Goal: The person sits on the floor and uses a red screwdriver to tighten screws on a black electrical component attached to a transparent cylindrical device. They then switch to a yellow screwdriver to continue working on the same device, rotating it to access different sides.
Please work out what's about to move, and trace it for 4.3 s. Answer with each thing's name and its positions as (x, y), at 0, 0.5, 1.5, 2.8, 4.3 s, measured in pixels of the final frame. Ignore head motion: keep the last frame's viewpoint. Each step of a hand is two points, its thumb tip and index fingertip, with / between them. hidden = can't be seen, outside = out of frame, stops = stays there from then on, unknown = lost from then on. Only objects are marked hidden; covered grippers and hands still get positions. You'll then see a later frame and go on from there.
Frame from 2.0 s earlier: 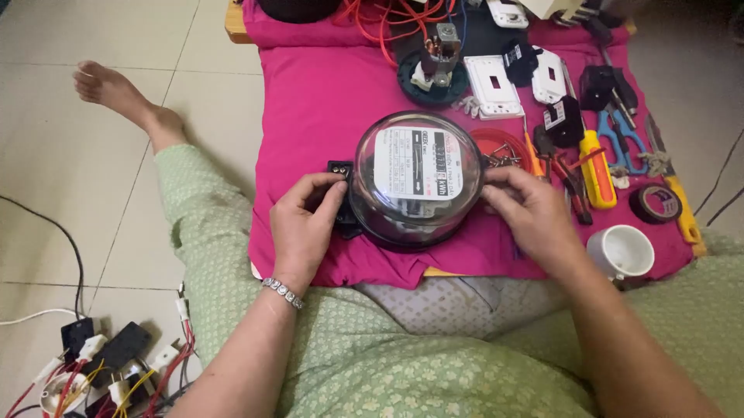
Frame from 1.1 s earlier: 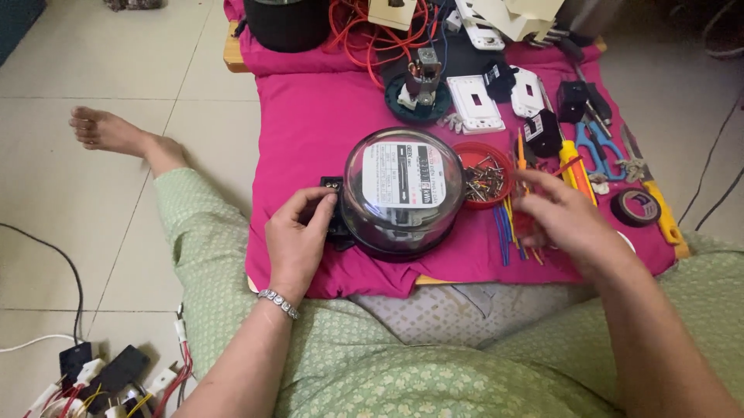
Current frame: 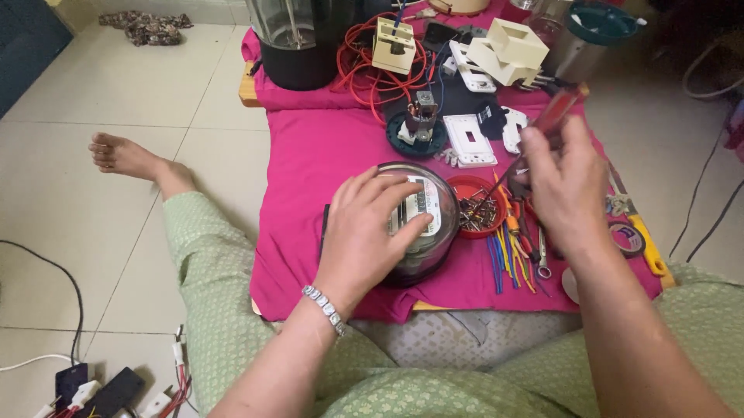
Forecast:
red-handled screwdriver: (532, 137) (514, 133) (527, 130) (520, 115) (531, 115)
left hand: (427, 220)/(419, 188) (467, 240)/(460, 193) (462, 240)/(460, 193) (588, 91)/(568, 93) (611, 91)/(588, 60)
right hand: (531, 132)/(537, 133) (489, 178)/(489, 175) (495, 178)/(487, 172) (489, 197)/(497, 195) (492, 203)/(492, 200)

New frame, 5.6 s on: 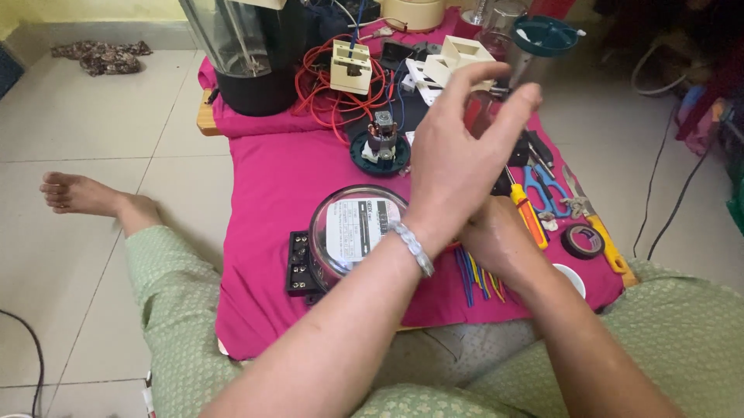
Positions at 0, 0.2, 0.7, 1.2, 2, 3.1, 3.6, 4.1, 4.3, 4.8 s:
red-handled screwdriver: (474, 130) (468, 128) (470, 130) (482, 139) (472, 130) (480, 132) (519, 88) (299, 189) (266, 188) (161, 205)
left hand: (529, 102)/(506, 76) (523, 103)/(482, 67) (523, 105)/(478, 62) (546, 125)/(542, 136) (521, 105)/(486, 69) (534, 106)/(538, 108) (521, 71)/(525, 22) (296, 172)/(299, 145) (255, 167)/(249, 149) (135, 162)/(168, 175)
right hand: (450, 222)/(451, 218) (446, 223)/(451, 221) (447, 223)/(455, 218) (440, 226)/(442, 222) (445, 228)/(454, 222) (442, 231)/(446, 226) (453, 189)/(453, 174) (289, 255)/(297, 261) (280, 254)/(283, 237) (292, 351)/(293, 349)

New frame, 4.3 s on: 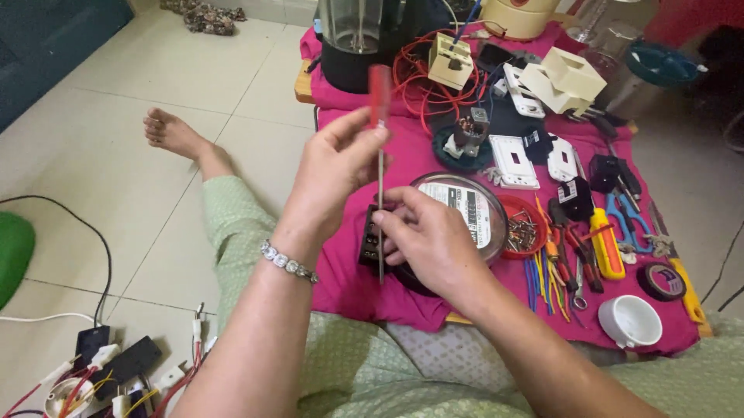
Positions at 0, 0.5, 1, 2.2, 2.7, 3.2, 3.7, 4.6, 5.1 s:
red-handled screwdriver: (380, 153) (290, 149) (331, 132) (330, 116) (355, 213) (370, 212) stops
left hand: (383, 131)/(367, 115) (282, 104)/(301, 122) (342, 90)/(351, 117) (370, 100)/(371, 111) (383, 223)/(376, 223) (384, 223)/(373, 229) stops
right hand: (380, 218)/(381, 204) (373, 310)/(371, 310) (379, 297)/(375, 303) (505, 187)/(510, 174) (506, 199)/(490, 201) (498, 206)/(487, 202) (521, 238)/(517, 229) (513, 239)/(507, 235) (508, 243)/(500, 238)

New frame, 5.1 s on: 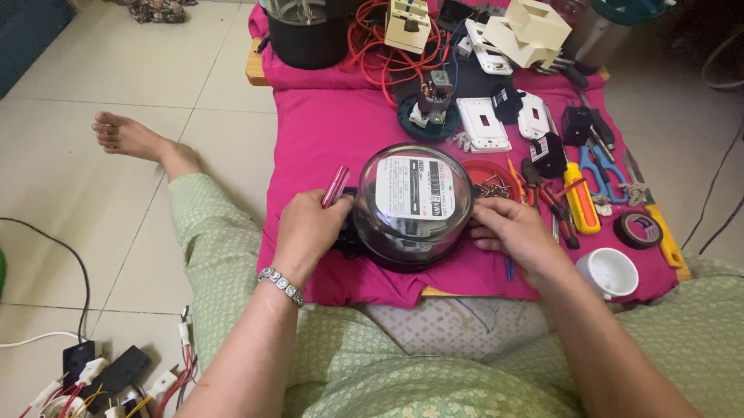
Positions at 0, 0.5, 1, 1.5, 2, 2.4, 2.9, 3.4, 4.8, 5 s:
red-handled screwdriver: (328, 201) (338, 198) (327, 194) (307, 135) (299, 107) (310, 114) (315, 105) (318, 110) (324, 106) (328, 115)
left hand: (347, 206)/(343, 215) (350, 205)/(342, 210) (346, 200)/(335, 201) (308, 104)/(307, 74) (299, 69)/(284, 24) (312, 79)/(302, 40) (317, 70)/(307, 30) (323, 76)/(314, 33) (342, 19)/(332, 48) (366, 40)/(347, 76)
right hand: (476, 211)/(468, 206) (465, 207)/(458, 196) (478, 201)/(469, 184) (393, 152)/(387, 134) (377, 186)/(373, 170) (377, 182)/(373, 169) (377, 182)/(374, 168) (377, 183)/(373, 168) (343, 159)/(338, 164) (330, 160)/(335, 167)

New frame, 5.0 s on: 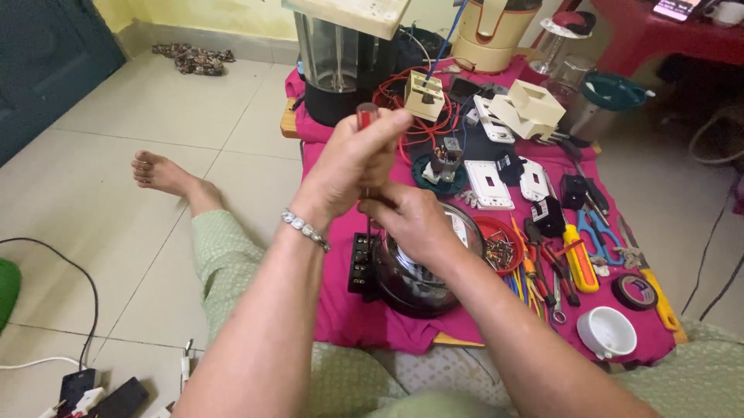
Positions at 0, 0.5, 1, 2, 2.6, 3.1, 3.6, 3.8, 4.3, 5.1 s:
red-handled screwdriver: (369, 168) (372, 160) (392, 148) (393, 172) (395, 152) (395, 152) (388, 171) (389, 160) stops
left hand: (410, 115)/(390, 139) (406, 90)/(387, 116) (427, 90)/(390, 85) (433, 94)/(421, 149) (433, 80)/(414, 131) (430, 94)/(402, 102) (426, 83)/(420, 132) (404, 79)/(409, 105) (417, 71)/(414, 125) (427, 82)/(419, 105)
right hand: (364, 206)/(367, 212) (377, 214)/(376, 218) (380, 214)/(385, 213) (370, 204)/(375, 220) (384, 210)/(380, 221) (381, 208)/(386, 215) (370, 208)/(371, 219) (381, 209)/(378, 221) (368, 208)/(373, 217) (384, 198)/(385, 216)

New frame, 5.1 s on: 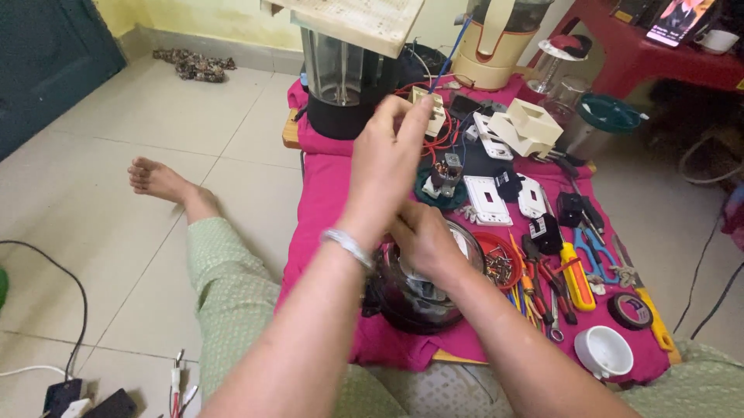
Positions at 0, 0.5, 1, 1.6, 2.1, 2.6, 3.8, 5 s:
red-handled screwdriver: (389, 174) (380, 183) (384, 176) (393, 174) (386, 183) (389, 181) (416, 175) (423, 177)
left hand: (434, 103)/(424, 124) (411, 92)/(381, 150) (399, 89)/(405, 151) (414, 104)/(411, 120) (424, 99)/(401, 147) (419, 94)/(415, 153) (359, 281)/(358, 261) (360, 269)/(365, 263)
right hand: (387, 214)/(387, 232) (363, 223)/(360, 229) (387, 228)/(387, 243) (390, 224)/(385, 226) (366, 220)/(369, 228) (380, 224)/(386, 232) (394, 194)/(384, 190) (401, 192)/(391, 188)

